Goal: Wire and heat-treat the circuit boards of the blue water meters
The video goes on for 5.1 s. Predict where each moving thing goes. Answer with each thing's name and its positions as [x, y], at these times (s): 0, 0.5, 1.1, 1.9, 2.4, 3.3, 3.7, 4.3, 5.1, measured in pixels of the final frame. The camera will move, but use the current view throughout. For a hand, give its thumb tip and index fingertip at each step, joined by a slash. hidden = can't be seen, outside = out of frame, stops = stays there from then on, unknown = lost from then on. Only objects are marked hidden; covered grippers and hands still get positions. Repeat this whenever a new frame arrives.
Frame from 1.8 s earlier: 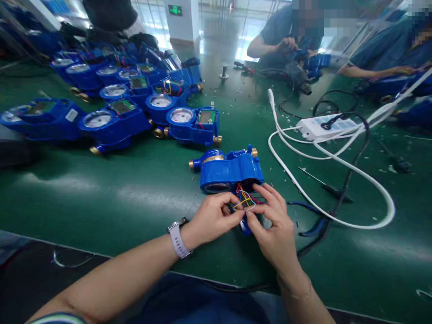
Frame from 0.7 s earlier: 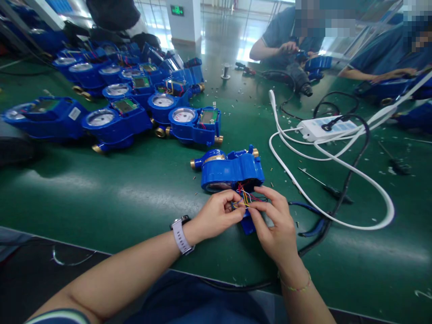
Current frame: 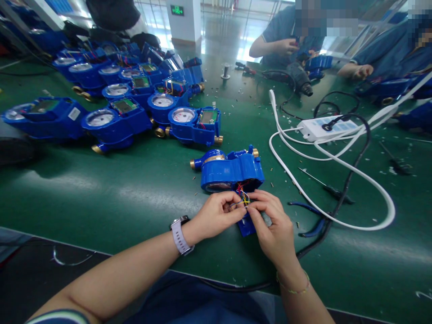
circuit board in blue holder with coloured wires: [246, 218] [249, 215] [251, 217] [249, 216] [249, 216] [253, 210] [255, 204] [255, 204] hidden
blue water meter: [118, 124] [118, 124] [118, 124] [118, 124] [118, 124] [118, 124] [118, 124] [119, 129] [77, 165]
blue water meter: [194, 125] [194, 125] [194, 125] [194, 125] [194, 125] [194, 125] [194, 125] [186, 123] [173, 119]
left hand: [249, 211]/[241, 212] [249, 214]/[248, 213] [254, 213]/[246, 216] [250, 209]/[247, 214] [245, 208]/[245, 210] [213, 194]/[218, 191] [76, 115]/[81, 111] [103, 119]/[118, 128] [28, 171]/[59, 158]
right hand: [252, 207]/[248, 210] [251, 209]/[248, 211] [257, 211]/[253, 212] [257, 208]/[251, 207] [256, 208]/[253, 212] [267, 204]/[262, 204] [181, 160]/[186, 153] unknown

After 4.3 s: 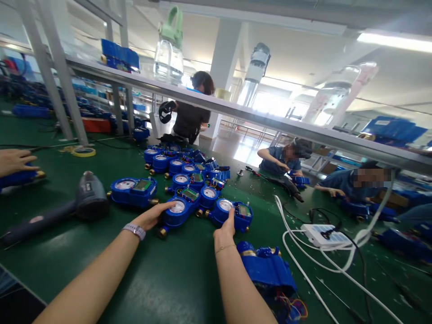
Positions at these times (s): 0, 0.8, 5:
blue water meter: [181, 208] [169, 242] hidden
blue water meter: [187, 183] [187, 183] [193, 189]
left hand: [179, 202]/[179, 207] [164, 248]/[155, 231] [192, 182]/[186, 180]

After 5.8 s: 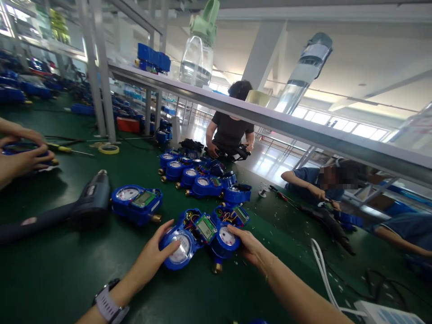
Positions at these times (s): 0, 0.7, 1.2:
blue water meter: [188, 239] [180, 252] [179, 251]
blue water meter: [228, 232] [226, 262] [231, 259]
left hand: [179, 237]/[173, 221] [171, 243]/[166, 228] [170, 241]/[164, 226]
right hand: [226, 226]/[225, 229] [224, 249]/[222, 257] [229, 255]/[230, 249]

